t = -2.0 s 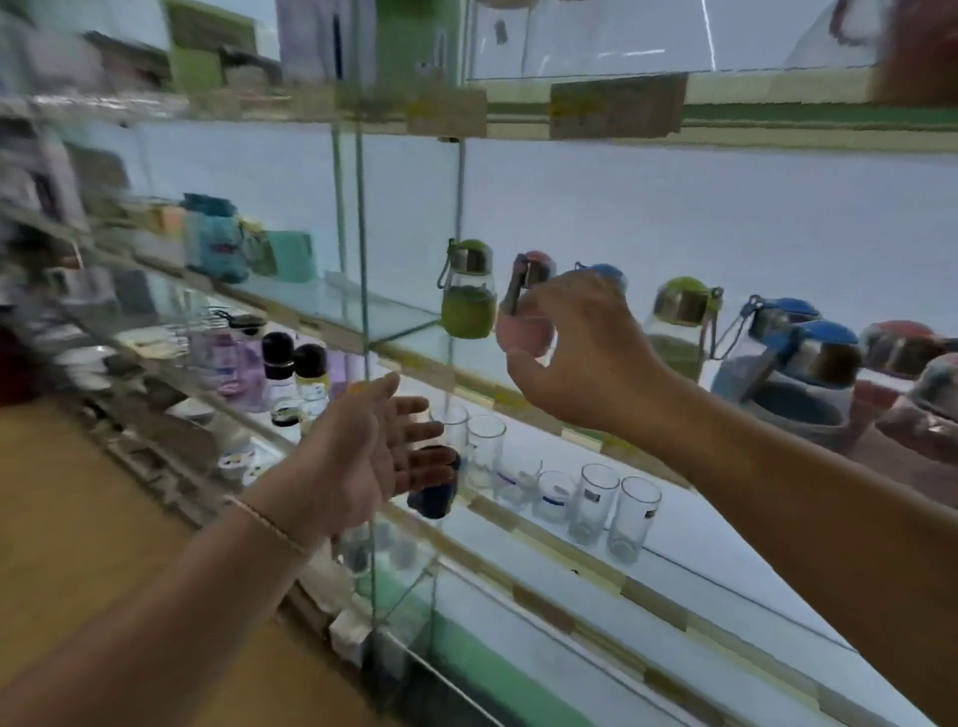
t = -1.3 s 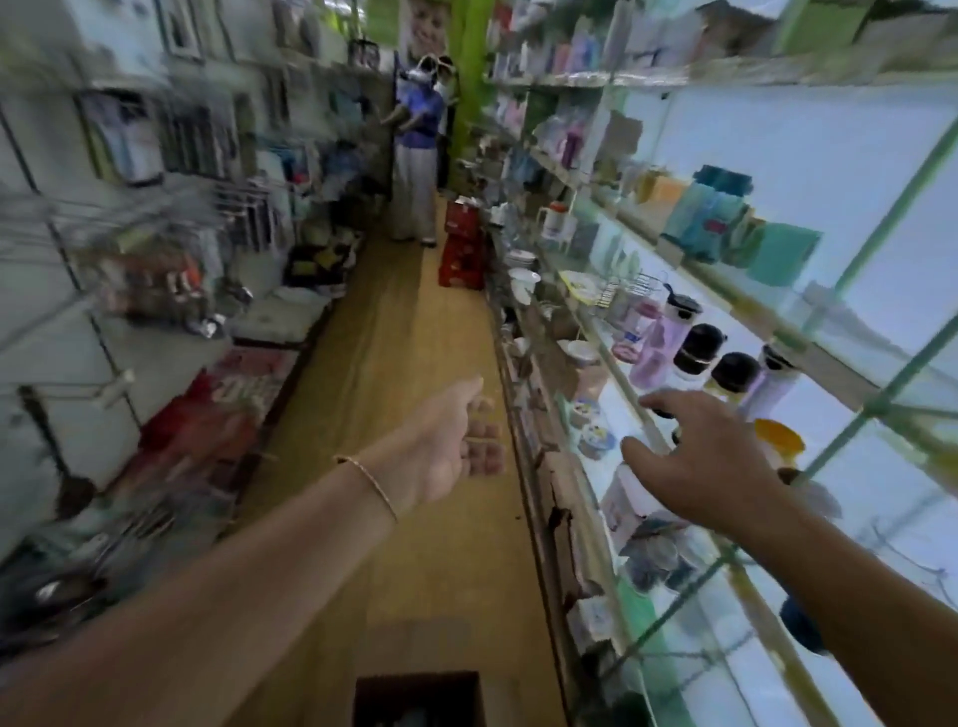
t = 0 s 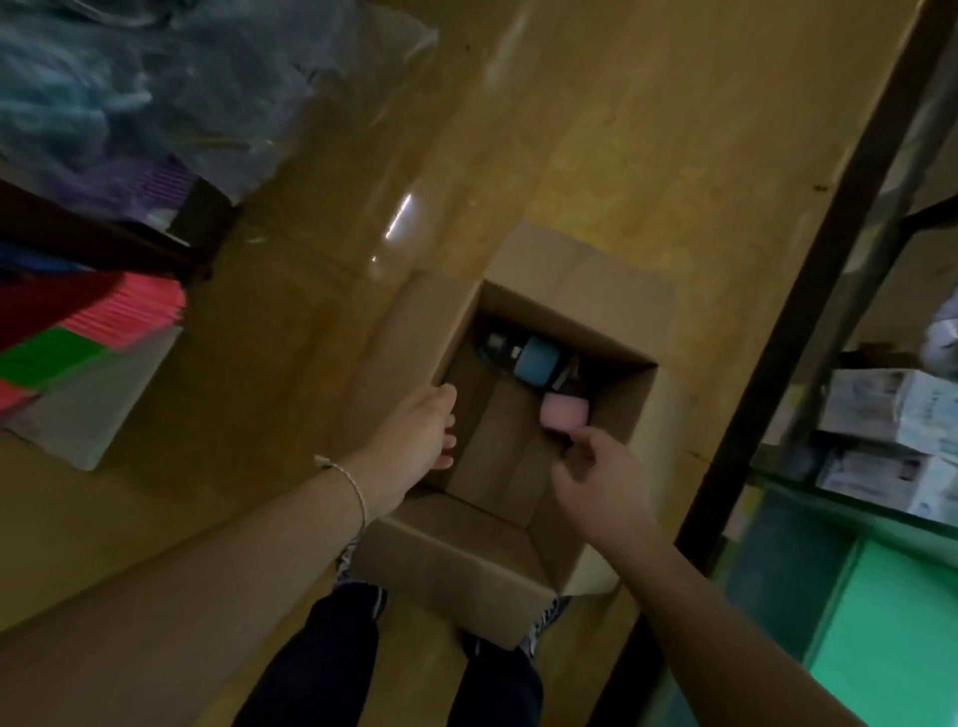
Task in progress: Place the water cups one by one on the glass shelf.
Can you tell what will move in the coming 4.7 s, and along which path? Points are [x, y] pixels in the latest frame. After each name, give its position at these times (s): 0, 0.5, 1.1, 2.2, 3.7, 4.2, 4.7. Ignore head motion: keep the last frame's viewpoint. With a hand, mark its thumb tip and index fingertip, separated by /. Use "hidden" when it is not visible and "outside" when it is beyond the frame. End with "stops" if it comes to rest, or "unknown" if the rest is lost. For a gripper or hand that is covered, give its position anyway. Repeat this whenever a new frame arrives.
blue-sleeved glass cup with sticker: [527, 358] [503, 352] [497, 353] [870, 253] hidden hidden hidden
left hand: [450, 386]/[448, 389] [451, 397]/[455, 410] [443, 424]/[452, 432] [515, 232]/[569, 315] unknown
right hand: [552, 460]/[571, 427] [501, 367]/[516, 345] [491, 366]/[506, 339] [809, 259]/outside unknown

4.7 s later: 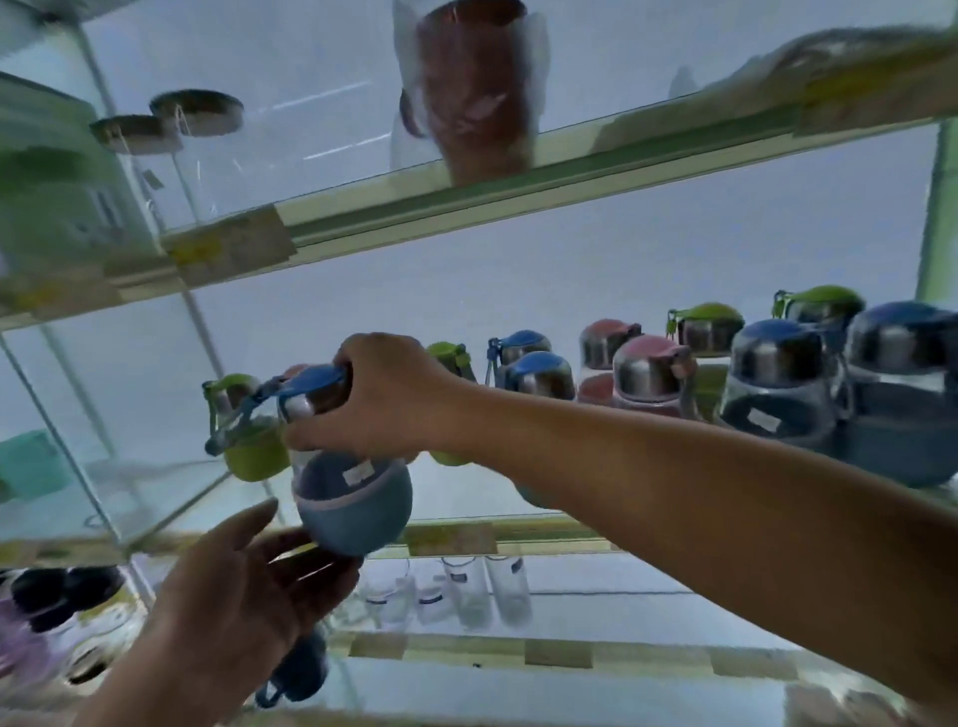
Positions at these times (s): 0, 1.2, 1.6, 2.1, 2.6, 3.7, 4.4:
blue-sleeved glass cup with sticker: [344, 465] [448, 440] [441, 446] [422, 451] stops
left hand: [274, 497]/[320, 519] [403, 460]/[436, 476] [420, 473]/[439, 473] [319, 500]/[352, 509] [20, 677]/[89, 668] outside outside
right hand: [286, 418]/[334, 395] [416, 399]/[453, 382] [411, 400]/[454, 385] [351, 410]/[383, 346] [90, 574]/[128, 522] outside outside

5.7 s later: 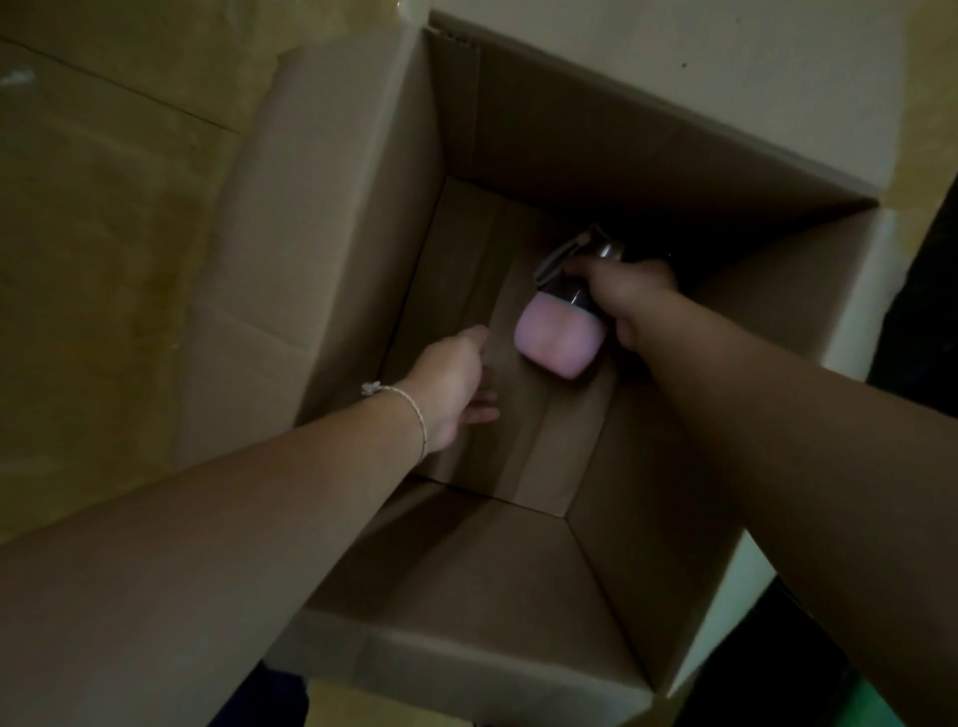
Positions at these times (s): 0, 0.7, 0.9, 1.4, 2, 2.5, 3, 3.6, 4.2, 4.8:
pink-sleeved glass cup: [569, 312] [848, 274] hidden hidden hidden hidden hidden hidden hidden hidden
left hand: [482, 332]/[485, 350] [666, 257]/[794, 357] unknown
right hand: [564, 265]/[586, 266] outside unknown

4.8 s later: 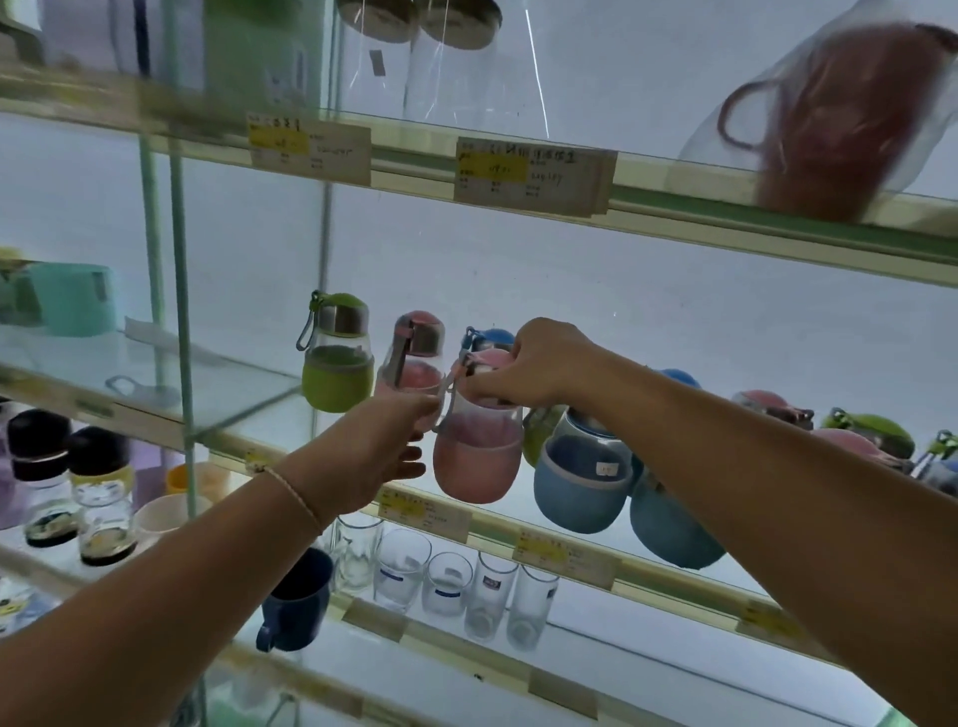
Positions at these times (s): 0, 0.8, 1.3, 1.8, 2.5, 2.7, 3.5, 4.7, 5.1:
pink-sleeved glass cup: [481, 430] [501, 432] stops
blue-sleeved glass cup with sticker: outside outside outside outside outside outside outside [953, 551] outside
left hand: [444, 404]/[446, 416] [823, 356]/[775, 317] outside outside outside outside outside outside outside
right hand: [462, 378]/[503, 381] [824, 373]/[830, 334] outside outside outside outside outside outside outside

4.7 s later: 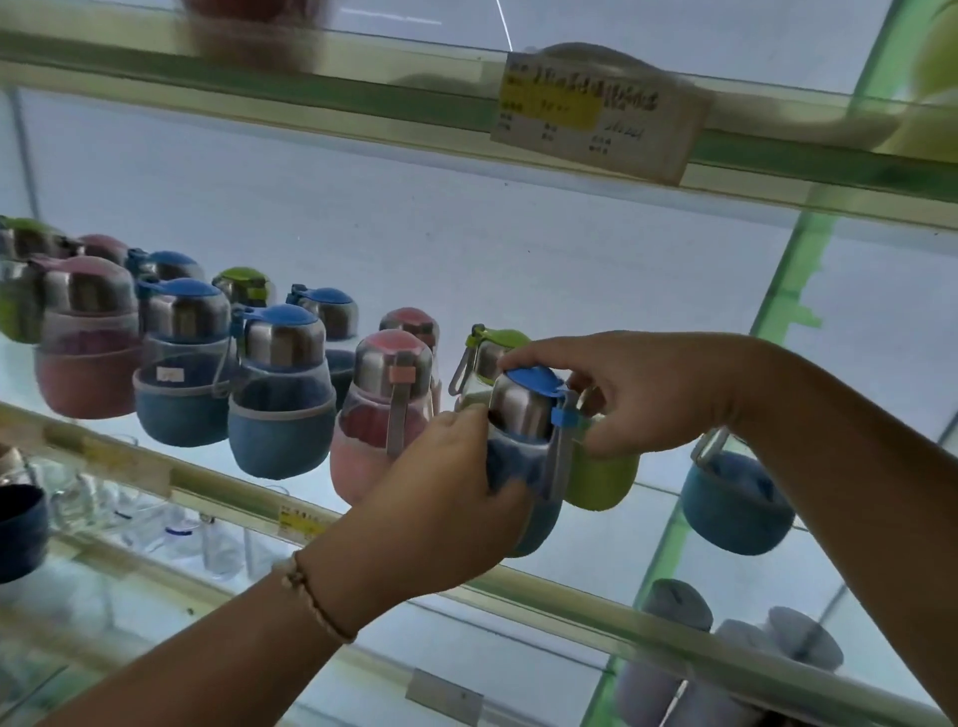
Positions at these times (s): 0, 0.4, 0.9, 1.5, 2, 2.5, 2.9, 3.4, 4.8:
blue-sleeved glass cup with sticker: [519, 457] [574, 489] [763, 543] [802, 546] [793, 564] stops
green-sleeved glass cup: [599, 457] [599, 457] [599, 457] [599, 457] [599, 457] [557, 416] [546, 415] stops
blue-sleeved glass cup with strap: [281, 394] [281, 394] [281, 394] [281, 394] [281, 394] [281, 394] [281, 394] [281, 394] [250, 377]
left hand: [525, 463]/[517, 428] [548, 505]/[567, 442] [812, 601]/[759, 505] [859, 600]/[773, 479] [738, 545]/[661, 458] [651, 492]/[613, 448] [630, 486]/[605, 439] [527, 386]/[526, 352] [232, 441]/[212, 383]
right hand: [565, 448]/[493, 371] [591, 451]/[585, 398] [796, 509]/[794, 459] [838, 518]/[841, 463] [674, 374]/[696, 348] [535, 390]/[571, 384] [521, 384]/[560, 380] [446, 292]/[472, 265] [190, 328]/[236, 275]

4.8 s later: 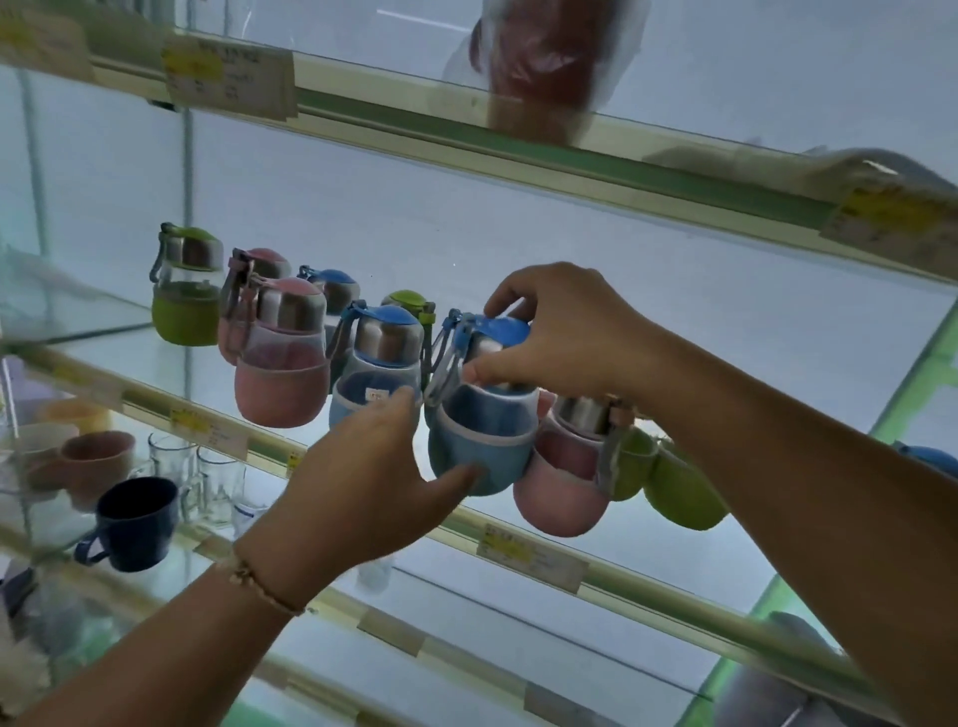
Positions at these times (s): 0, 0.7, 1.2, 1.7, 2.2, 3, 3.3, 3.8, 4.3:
blue-sleeved glass cup with strap: [485, 408] [698, 471] [822, 496] [801, 487] [796, 488] stops
left hand: [488, 469]/[438, 409] [825, 594]/[655, 374] [873, 558]/[780, 438] [813, 511]/[774, 484] [788, 517]/[761, 486] [800, 523]/[763, 508] [805, 521]/[763, 506] [815, 497]/[777, 483] [650, 342]/[640, 302]
right hand: [459, 364]/[478, 313] [716, 407]/[715, 351] [826, 452]/[824, 400] [795, 448]/[797, 407] [789, 453]/[800, 419] [787, 457]/[807, 425] [787, 456]/[805, 418] [766, 389]/[775, 358] [587, 312]/[595, 303]

